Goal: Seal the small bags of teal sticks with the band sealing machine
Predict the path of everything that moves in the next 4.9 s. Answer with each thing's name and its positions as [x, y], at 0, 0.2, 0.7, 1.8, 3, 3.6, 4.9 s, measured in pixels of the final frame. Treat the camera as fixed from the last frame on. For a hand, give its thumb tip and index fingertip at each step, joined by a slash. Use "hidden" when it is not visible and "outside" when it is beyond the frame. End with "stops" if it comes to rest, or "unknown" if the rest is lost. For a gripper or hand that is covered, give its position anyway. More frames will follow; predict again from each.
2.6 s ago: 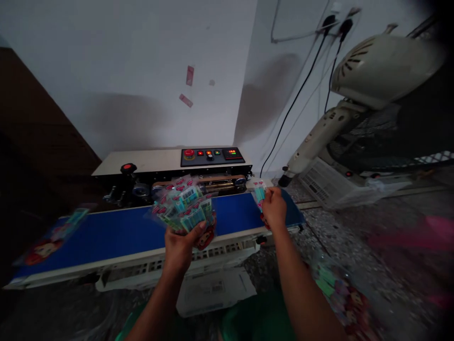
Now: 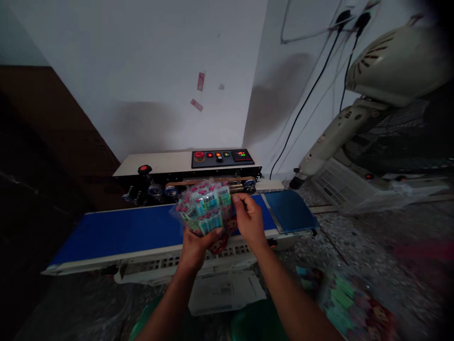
small bag of teal sticks: [226, 205] [246, 197] [264, 198] [160, 219] hidden hidden hidden
small bag of teal sticks: hidden hidden hidden hidden [237, 212] [262, 202] [121, 225]
left hand: [221, 229]/[214, 215] [222, 230]/[216, 217] [224, 229]/[216, 218] [228, 237]/[222, 220] [220, 225]/[214, 214] [224, 229]/[218, 218] [228, 230]/[219, 216]
right hand: [238, 198]/[232, 199] [258, 193]/[253, 193] [272, 196]/[274, 196] [238, 200]/[231, 200] [249, 202]/[249, 205] [266, 190]/[269, 189] [241, 201]/[240, 203]

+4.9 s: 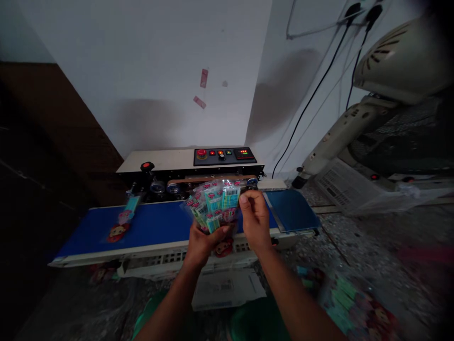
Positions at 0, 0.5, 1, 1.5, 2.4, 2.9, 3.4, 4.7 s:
small bag of teal sticks: [230, 205] [264, 195] [261, 200] [224, 205] [110, 223] hidden hidden hidden
small bag of teal sticks: hidden hidden hidden hidden [272, 201] [250, 202] hidden hidden
right hand: [243, 198]/[242, 200] [277, 186]/[276, 187] [268, 188]/[269, 188] [225, 216]/[226, 212] [278, 194]/[278, 194] [255, 191]/[254, 189] [235, 201]/[229, 199] [266, 191]/[260, 192]

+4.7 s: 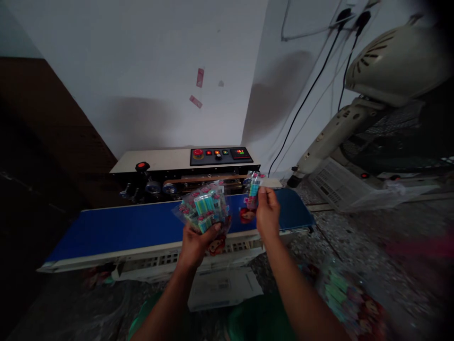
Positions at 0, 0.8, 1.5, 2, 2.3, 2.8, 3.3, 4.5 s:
small bag of teal sticks: [250, 196] [239, 208] [160, 215] [160, 215] hidden hidden hidden hidden
small bag of teal sticks: hidden hidden [266, 202] [240, 206] [213, 209] [149, 218] [149, 218] hidden
small bag of teal sticks: hidden hidden hidden hidden hidden [230, 206] [267, 201] [156, 216]
right hand: [263, 191]/[257, 191] [240, 191]/[234, 191] [273, 190]/[270, 193] [242, 191]/[239, 192] [228, 205]/[225, 207] [244, 196]/[240, 201] [272, 185]/[272, 187] [242, 203]/[239, 204]

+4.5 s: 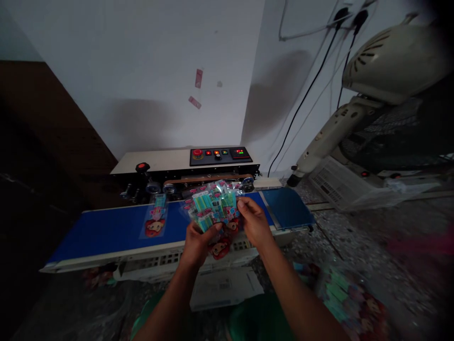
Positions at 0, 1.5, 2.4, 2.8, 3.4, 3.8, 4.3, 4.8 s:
small bag of teal sticks: [230, 206] [183, 213] [183, 213] hidden hidden hidden hidden hidden
small bag of teal sticks: hidden [245, 197] [243, 205] [208, 210] [127, 221] [127, 221] hidden hidden
small bag of teal sticks: hidden hidden hidden hidden [231, 207] [246, 198] [266, 200] [251, 198]
left hand: [221, 225]/[217, 213] [220, 225]/[217, 217] [222, 226]/[219, 217] [223, 228]/[220, 217] [222, 225]/[221, 216] [218, 223]/[216, 216] [220, 225]/[218, 222] [222, 226]/[220, 222]
right hand: [241, 202]/[238, 203] [256, 190]/[249, 192] [250, 188]/[249, 189] [229, 205]/[227, 206] [243, 202]/[239, 205] [260, 198]/[254, 202] [271, 189]/[267, 191] [255, 187]/[256, 189]

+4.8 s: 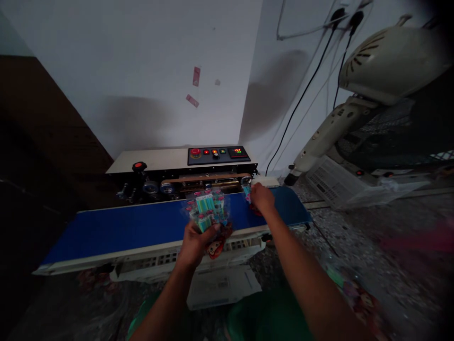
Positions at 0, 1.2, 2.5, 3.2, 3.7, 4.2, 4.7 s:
small bag of teal sticks: [250, 197] [115, 221] hidden hidden hidden hidden hidden
small bag of teal sticks: hidden [234, 206] [261, 198] [201, 209] [130, 221] hidden hidden
small bag of teal sticks: hidden hidden hidden [223, 210] [241, 209] [265, 202] [228, 207]
left hand: [221, 226]/[219, 222] [219, 223]/[217, 216] [220, 225]/[218, 220] [219, 224]/[217, 212] [217, 222]/[215, 214] [220, 224]/[218, 219] [219, 224]/[217, 214]
right hand: [254, 187]/[254, 189] [249, 200]/[245, 203] [264, 186]/[265, 187] [230, 209]/[230, 210] [256, 196]/[252, 198] [268, 185]/[267, 188] [238, 197]/[231, 195]

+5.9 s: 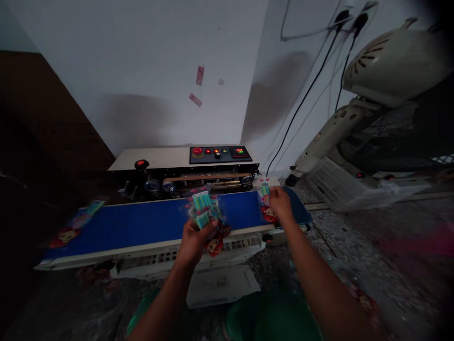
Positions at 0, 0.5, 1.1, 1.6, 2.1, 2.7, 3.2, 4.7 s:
small bag of teal sticks: [266, 201] [235, 205] [170, 211] [170, 211] hidden hidden hidden hidden
small bag of teal sticks: hidden hidden [247, 200] [251, 203] [267, 199] [221, 203] [168, 208] hidden
small bag of teal sticks: hidden hidden hidden hidden hidden [220, 211] [247, 205] hidden
right hand: [271, 188]/[267, 192] [236, 197]/[231, 194] [256, 197]/[250, 197] [259, 195]/[252, 195] [269, 186]/[266, 191] [232, 208]/[224, 206] [255, 198]/[249, 199] [242, 204]/[236, 204]

